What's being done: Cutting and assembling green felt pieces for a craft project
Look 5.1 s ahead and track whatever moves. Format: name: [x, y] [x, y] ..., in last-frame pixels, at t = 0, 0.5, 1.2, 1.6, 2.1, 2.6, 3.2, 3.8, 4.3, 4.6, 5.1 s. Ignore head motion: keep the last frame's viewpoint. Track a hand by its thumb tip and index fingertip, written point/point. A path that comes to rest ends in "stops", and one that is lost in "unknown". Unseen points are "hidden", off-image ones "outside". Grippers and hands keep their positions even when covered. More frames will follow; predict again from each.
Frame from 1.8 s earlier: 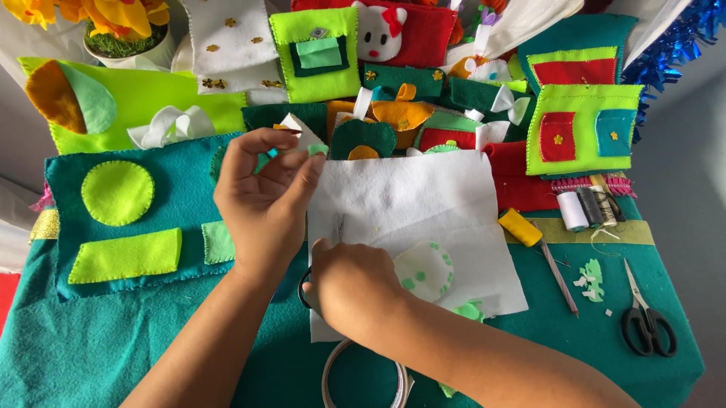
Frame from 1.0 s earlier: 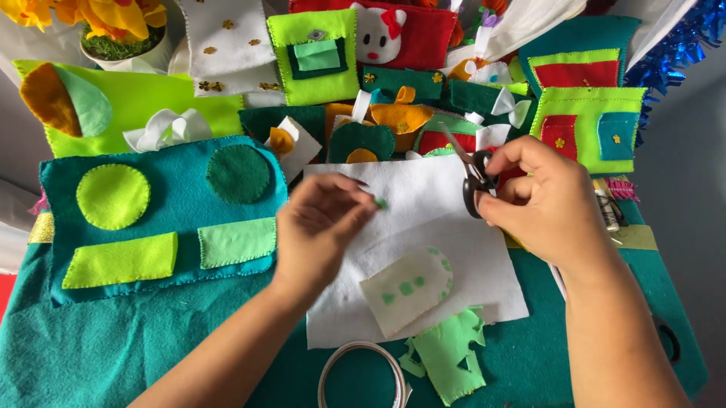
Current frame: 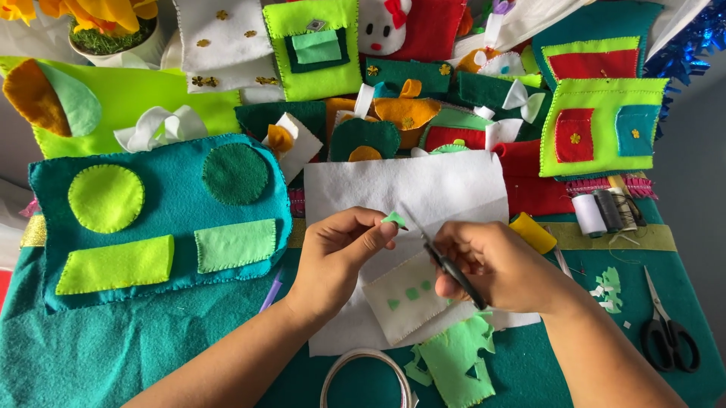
black-handled scissors: [440, 258] [460, 242] [485, 320] [466, 230] [498, 196] [482, 207] [478, 210] [434, 259] [438, 266] [440, 264] [445, 268]
small green felt scrap: [394, 219] [426, 259] [487, 332] [517, 314] stops
large notched light green felt piece: [458, 360] [458, 360] [460, 370] [456, 295] [412, 211] [413, 226] [403, 201] [366, 182] [379, 190] stops
left hand: [394, 223]/[397, 230] [424, 268]/[419, 266] [414, 253]/[417, 261] [431, 311]/[434, 229] [395, 240]/[397, 217] [389, 243]/[406, 230] [411, 258]/[414, 216] [381, 229]/[373, 198] [392, 243]/[395, 220] [391, 241]/[395, 214] [392, 247]/[394, 217]
right hand: [422, 296]/[431, 273] [426, 267]/[439, 244] [485, 351]/[489, 326] [454, 260]/[466, 236] [461, 234]/[487, 201] [447, 240]/[458, 206] [428, 229]/[451, 216] [414, 301]/[436, 274] [420, 307]/[440, 277] [425, 306]/[439, 277] [432, 313]/[440, 279]

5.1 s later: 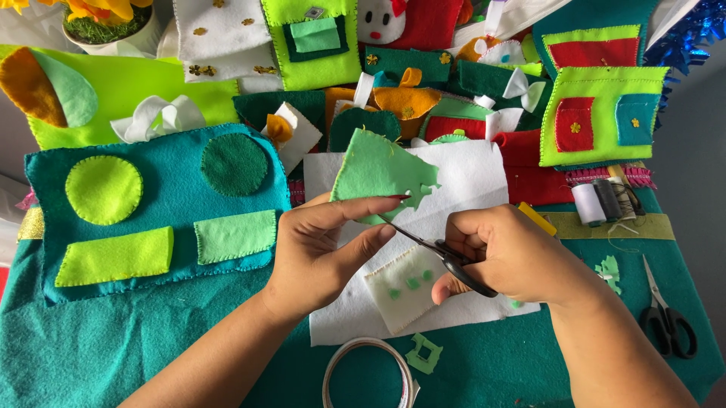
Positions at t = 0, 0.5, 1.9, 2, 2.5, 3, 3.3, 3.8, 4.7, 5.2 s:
black-handled scissors: [445, 256] [491, 194] [462, 267] [463, 268] [461, 267] [543, 215] [559, 232] [643, 196] [425, 248] [425, 251]
large notched light green felt piece: [382, 173] [389, 182] [427, 211] [430, 216] [431, 218] [435, 209] [485, 254] [577, 288] stops
tiny green felt cutout: hidden hidden hidden hidden hidden [396, 246] [419, 265] [399, 237] [387, 207] [395, 211]
left hand: [393, 234]/[395, 204] [391, 228]/[397, 196] [402, 244]/[408, 214] [407, 250]/[412, 220] [408, 256]/[416, 222] [407, 267]/[412, 210] [425, 288]/[428, 222] [404, 243]/[411, 235] [392, 224]/[384, 221] [396, 227]/[392, 225]
right hand: [432, 301]/[440, 268] [448, 225]/[469, 205] [449, 315]/[436, 270] [450, 315]/[416, 245] [448, 311]/[431, 260] [518, 271]/[525, 226] [520, 269]/[545, 235] [593, 227]/[621, 157] [405, 294]/[426, 267] [405, 295]/[427, 272]

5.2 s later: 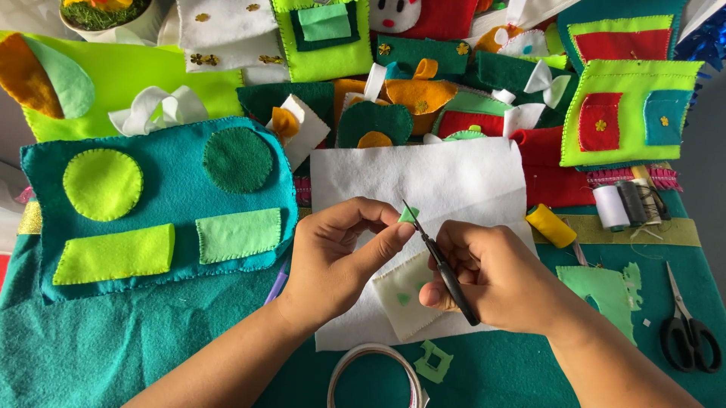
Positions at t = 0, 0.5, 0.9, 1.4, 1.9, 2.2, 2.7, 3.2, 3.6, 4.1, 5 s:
left hand: [409, 231]/[404, 229] [405, 225]/[404, 224] [407, 227]/[406, 226] [407, 231]/[404, 232] [409, 229]/[404, 226] [402, 222]/[400, 222] [394, 216]/[396, 218] [400, 222]/[401, 224] [391, 210]/[390, 218] [401, 221]/[398, 223] [399, 221]/[396, 225]

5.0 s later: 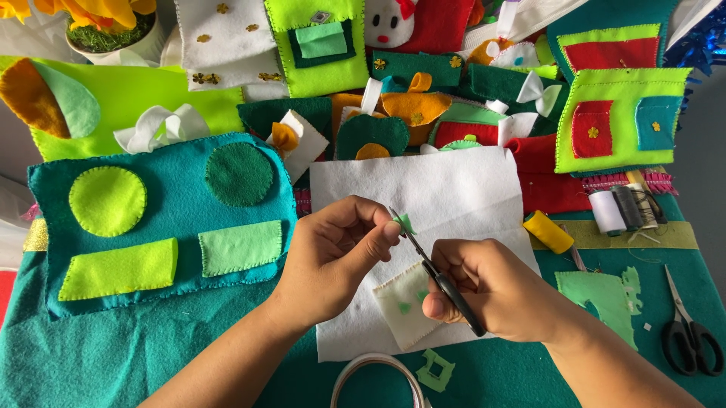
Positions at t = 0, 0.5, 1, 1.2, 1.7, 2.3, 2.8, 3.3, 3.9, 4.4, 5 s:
black-handled scissors: [431, 270] [430, 261] [428, 267] [433, 270] [431, 263] [431, 271] [429, 265] [429, 268] [428, 269] [427, 265] [482, 197]
right hand: [417, 308]/[438, 293] [411, 298]/[437, 285] [412, 309]/[435, 290] [415, 313]/[440, 294] [414, 305]/[441, 287] [409, 309]/[433, 290] [409, 303]/[438, 287] [407, 307]/[434, 290] [408, 309]/[436, 291] [410, 307]/[439, 289] [472, 239]/[497, 176]

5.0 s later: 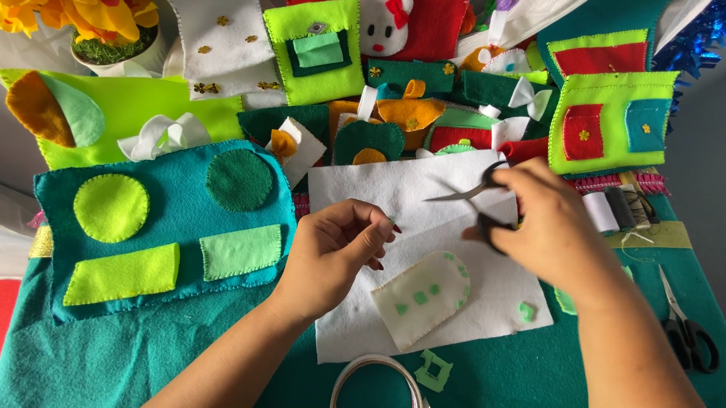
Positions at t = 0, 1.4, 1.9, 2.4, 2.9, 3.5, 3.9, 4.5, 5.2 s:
black-handled scissors: [476, 198] [485, 190] [479, 194] [483, 187] [489, 192] [430, 261] stops
left hand: [388, 224]/[391, 232] [379, 226]/[388, 212] [384, 234]/[398, 214] [389, 230]/[389, 208] [389, 218]/[388, 212] [396, 226]/[393, 225] [401, 229]/[397, 231] stops
right hand: [467, 240]/[490, 178] [448, 212]/[440, 211] [484, 235]/[500, 175] [481, 219]/[510, 173] [471, 223]/[492, 197] [413, 299]/[428, 279] [413, 292]/[426, 274] [413, 294]/[430, 281] [404, 292]/[426, 282]

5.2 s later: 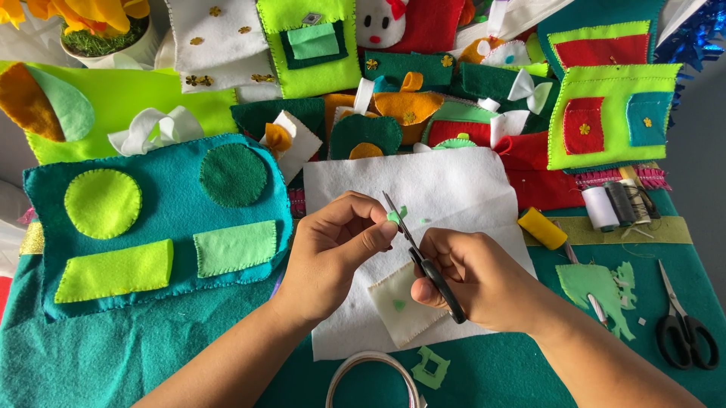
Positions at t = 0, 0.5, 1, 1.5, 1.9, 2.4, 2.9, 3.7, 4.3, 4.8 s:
left hand: [396, 226]/[393, 229] [379, 220]/[379, 227] [394, 223]/[390, 231] [386, 219]/[380, 225] [388, 221]/[384, 226] [388, 229]/[382, 231] [390, 222]/[386, 230] [386, 225]/[381, 232] [390, 223]/[385, 230] [390, 234]/[382, 235]

